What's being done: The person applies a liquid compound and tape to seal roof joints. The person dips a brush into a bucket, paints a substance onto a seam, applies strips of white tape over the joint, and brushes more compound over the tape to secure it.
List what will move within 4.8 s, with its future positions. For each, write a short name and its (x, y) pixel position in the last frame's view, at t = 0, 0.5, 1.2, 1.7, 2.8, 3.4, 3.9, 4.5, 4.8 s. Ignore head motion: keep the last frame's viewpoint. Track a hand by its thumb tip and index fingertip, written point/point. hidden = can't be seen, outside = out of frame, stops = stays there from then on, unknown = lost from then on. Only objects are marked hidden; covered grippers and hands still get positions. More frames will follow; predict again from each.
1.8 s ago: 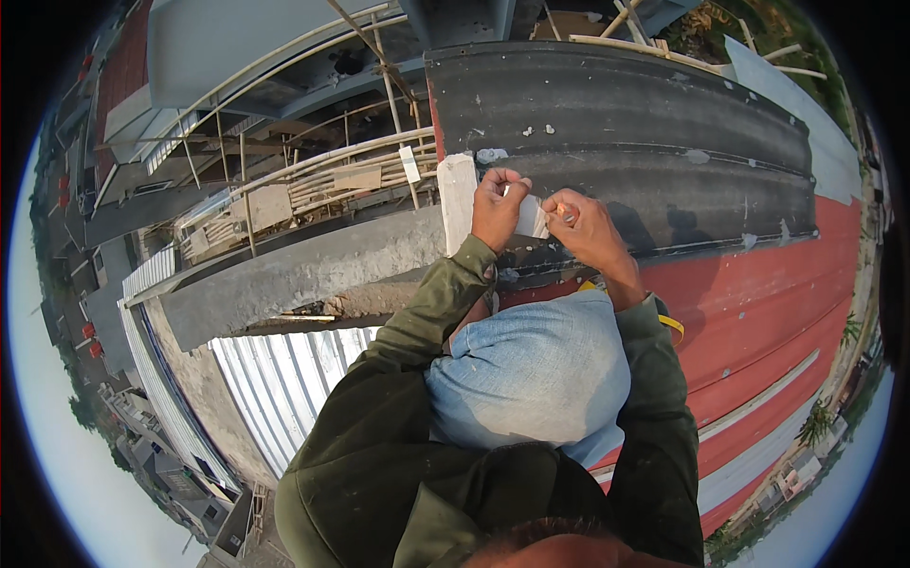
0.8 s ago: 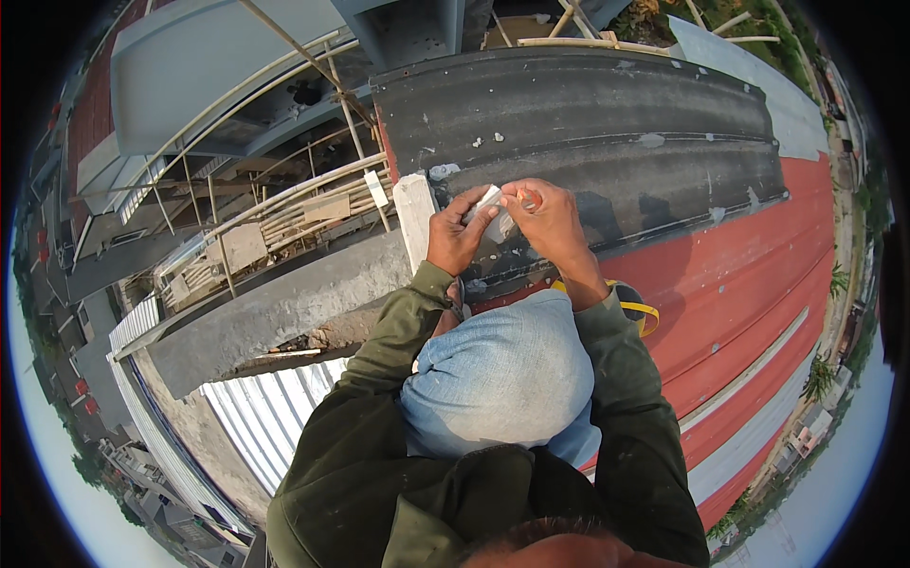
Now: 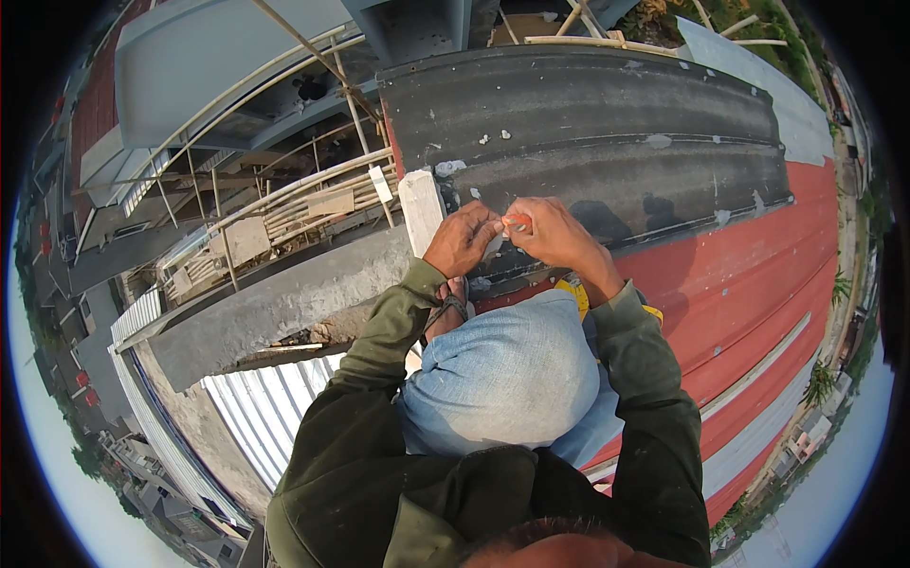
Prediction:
white mesh tape piece: (495, 243) (486, 258) (490, 250) (500, 247) (481, 239) (483, 240) (477, 244) (481, 249) (475, 243)
paintbrush with orange-tipped wooden handle: (518, 222) (529, 229) (537, 218) (545, 228) (547, 214) (544, 217) (545, 221) (532, 215) (522, 214)
left hand: (499, 226)/(496, 223) (495, 227)/(503, 233) (497, 216)/(502, 224) (498, 216)/(510, 223) (504, 205)/(510, 214) (497, 201)/(506, 210) (493, 206)/(499, 217) (494, 211)/(497, 209) (484, 202)/(487, 205)
right hand: (512, 228)/(516, 219) (510, 236)/(512, 229) (512, 224)/(516, 222) (512, 224)/(513, 223) (516, 214)/(517, 213) (518, 205)/(521, 203) (513, 216)/(513, 206) stops

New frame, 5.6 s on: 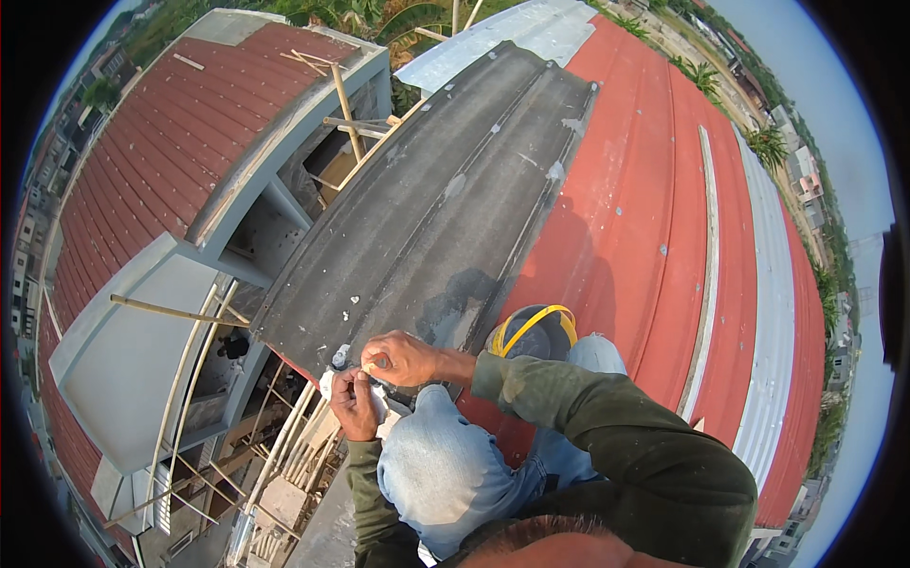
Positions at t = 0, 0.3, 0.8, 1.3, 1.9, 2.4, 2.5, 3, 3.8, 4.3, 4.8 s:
white mesh tape piece: (375, 400) (354, 380) (289, 341) hidden hidden hidden hidden hidden hidden hidden (423, 374)
paintbrush with orange-tipped wooden handle: (378, 361) (404, 332) (478, 317) (481, 330) (483, 331) (481, 330) (481, 331) (492, 321) (540, 338) (528, 335) (573, 326)
left hand: (361, 374)/(363, 372) (338, 355)/(340, 356) (271, 329)/(271, 329) (266, 312)/(263, 312) (269, 310)/(268, 308) (267, 311)/(268, 309) (272, 315)/(271, 311) (274, 333)/(258, 321) (404, 375)/(391, 370) (508, 356)/(487, 357) (424, 343)/(416, 355)
right hand: (368, 371)/(369, 361) (381, 340)/(380, 329) (468, 309)/(471, 301) (482, 326)/(485, 317) (478, 323)/(483, 317) (477, 322)/(480, 317) (478, 322)/(481, 317) (496, 306)/(494, 306) (540, 340)/(543, 333) (521, 338)/(528, 331) (589, 302)/(585, 313)

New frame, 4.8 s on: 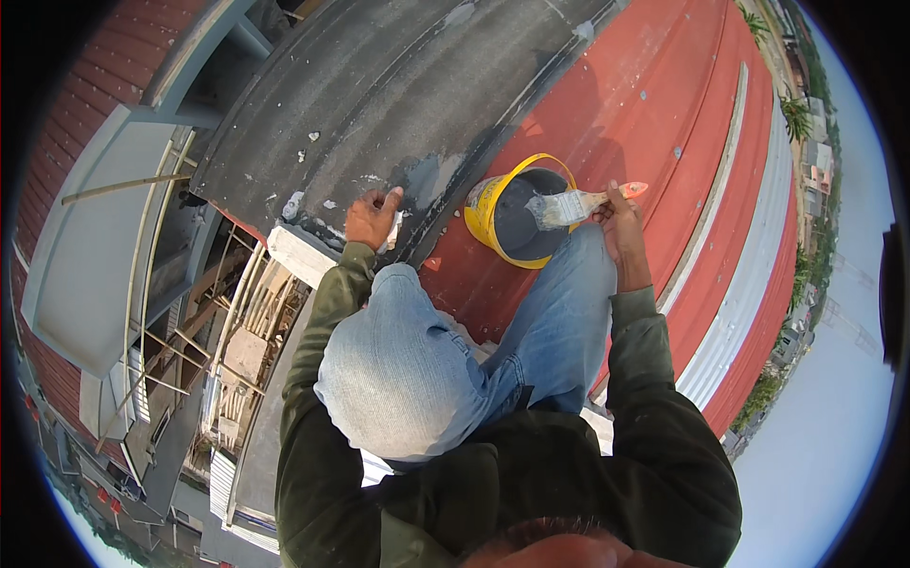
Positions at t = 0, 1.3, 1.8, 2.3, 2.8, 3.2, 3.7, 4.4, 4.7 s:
white mesh tape piece: (394, 229) (297, 247) stops
paintbrush with orange-tipped wooden handle: (583, 204) (237, 130) (208, 147) (204, 161) (224, 143) (192, 152) (212, 161) (214, 158) (216, 167)
left hand: (399, 192)/(387, 204) (295, 238)/(296, 260) stops
right hand: (609, 183)/(600, 193) (233, 121)/(239, 115) (206, 148)/(206, 137) (210, 163)/(205, 157) (226, 146)/(224, 137) (197, 151)/(190, 146) (225, 164)/(213, 164) (229, 164)/(214, 166) (233, 172)/(219, 174)

